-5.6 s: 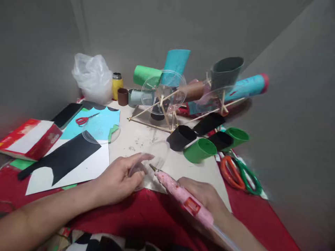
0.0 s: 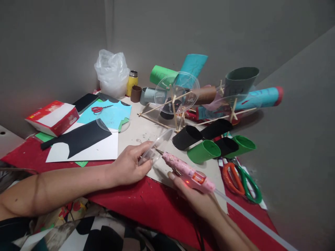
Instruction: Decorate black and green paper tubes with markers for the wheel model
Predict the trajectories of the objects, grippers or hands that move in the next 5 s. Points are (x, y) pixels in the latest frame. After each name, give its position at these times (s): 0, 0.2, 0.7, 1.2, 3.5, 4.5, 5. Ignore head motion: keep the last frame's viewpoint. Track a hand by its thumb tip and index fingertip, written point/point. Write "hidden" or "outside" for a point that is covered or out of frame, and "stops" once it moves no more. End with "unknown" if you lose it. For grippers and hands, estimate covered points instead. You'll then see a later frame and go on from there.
left hand: (150, 161)/(162, 148) (151, 161)/(160, 149) (150, 160)/(161, 147) (150, 161)/(160, 148) (151, 164)/(162, 147) (153, 159)/(163, 143) (156, 157)/(165, 144)

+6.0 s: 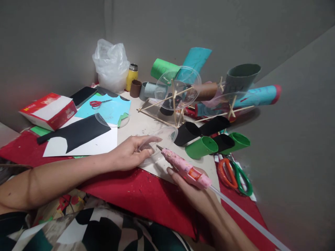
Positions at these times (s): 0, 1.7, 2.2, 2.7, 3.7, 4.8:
pink hot glue gun: (186, 169) (181, 170) (184, 168) (189, 165) (195, 167) (198, 167)
clear round plastic lid: (158, 144) (154, 147) (154, 146) (156, 143) (166, 149) (171, 146)
left hand: (154, 151)/(161, 142) (150, 153)/(159, 143) (150, 153)/(159, 144) (151, 152)/(161, 138) (156, 171)/(171, 148) (157, 169)/(166, 150)
right hand: (167, 168)/(162, 153) (166, 172)/(161, 163) unknown

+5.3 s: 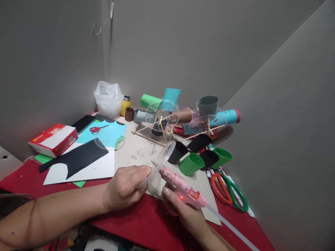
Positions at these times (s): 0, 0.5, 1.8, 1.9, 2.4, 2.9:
pink hot glue gun: (183, 188) (182, 182) (174, 184) (174, 185) (176, 186) (178, 187)
left hand: (146, 181)/(156, 174) (146, 183)/(157, 175) (148, 171)/(149, 167) (148, 168)/(148, 171) (148, 171)/(151, 171) (148, 168)/(149, 168)
right hand: (163, 188)/(167, 202) (171, 184)/(171, 199) (161, 184)/(156, 170) (160, 184)/(156, 170) unknown

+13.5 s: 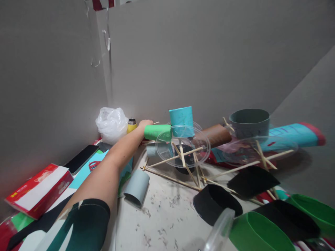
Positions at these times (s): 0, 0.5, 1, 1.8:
clear round plastic lid: hidden hidden (200, 250) outside
short wooden stick: (154, 123) (155, 73) (167, 248) outside
left hand: (158, 126)/(155, 122) (156, 80)/(156, 88) outside outside

